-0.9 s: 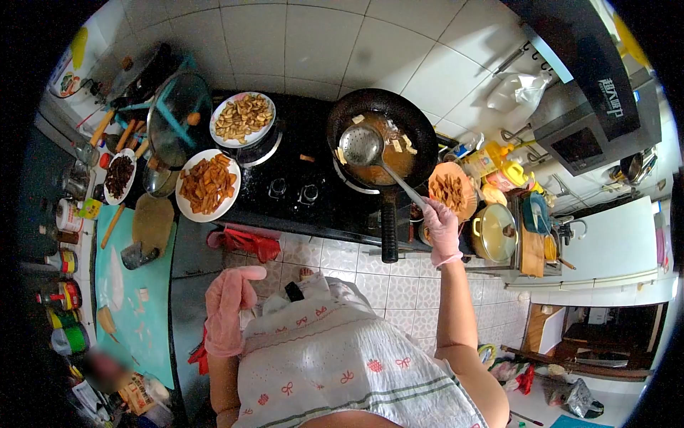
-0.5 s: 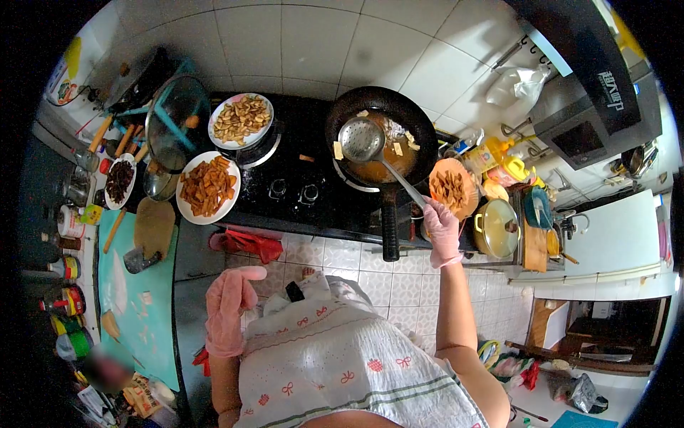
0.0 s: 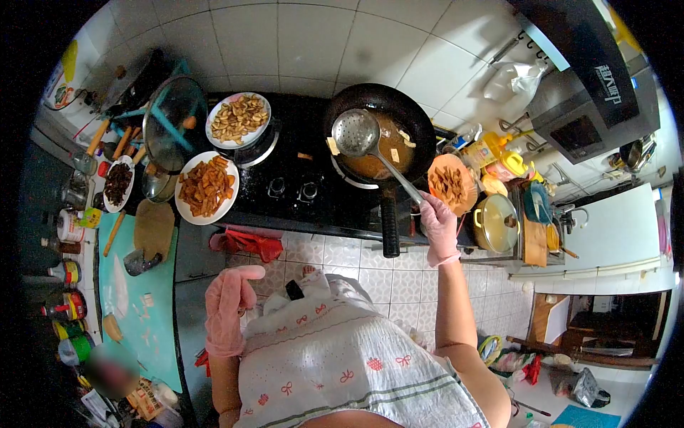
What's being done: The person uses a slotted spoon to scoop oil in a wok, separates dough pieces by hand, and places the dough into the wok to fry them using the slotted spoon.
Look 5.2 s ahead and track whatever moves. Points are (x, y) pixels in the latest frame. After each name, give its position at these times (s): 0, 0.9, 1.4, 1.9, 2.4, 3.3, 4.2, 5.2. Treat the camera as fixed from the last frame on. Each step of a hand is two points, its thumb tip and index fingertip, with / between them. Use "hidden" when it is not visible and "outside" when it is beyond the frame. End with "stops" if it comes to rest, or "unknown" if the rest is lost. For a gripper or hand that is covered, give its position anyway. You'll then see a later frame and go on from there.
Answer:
metal slotted spoon: (372, 149) (373, 154) (372, 154) (367, 153) (387, 149) (402, 156) (399, 154) (410, 134)
small pale dough piece: (332, 146) (332, 146) (332, 146) (334, 148) (355, 135) hidden hidden hidden
left hand: (234, 273)/(257, 273) (234, 271)/(259, 272) (235, 269)/(257, 269) (236, 271)/(260, 272) (237, 272)/(261, 274) (260, 281)/(278, 268) (265, 276)/(288, 275) (261, 283)/(285, 279)
right hand: (422, 203)/(419, 196) (416, 206)/(414, 198) (417, 205)/(413, 199) (406, 208)/(409, 195) (417, 197)/(421, 176) (443, 196)/(441, 192) (434, 185)/(433, 183) (442, 189)/(448, 173)

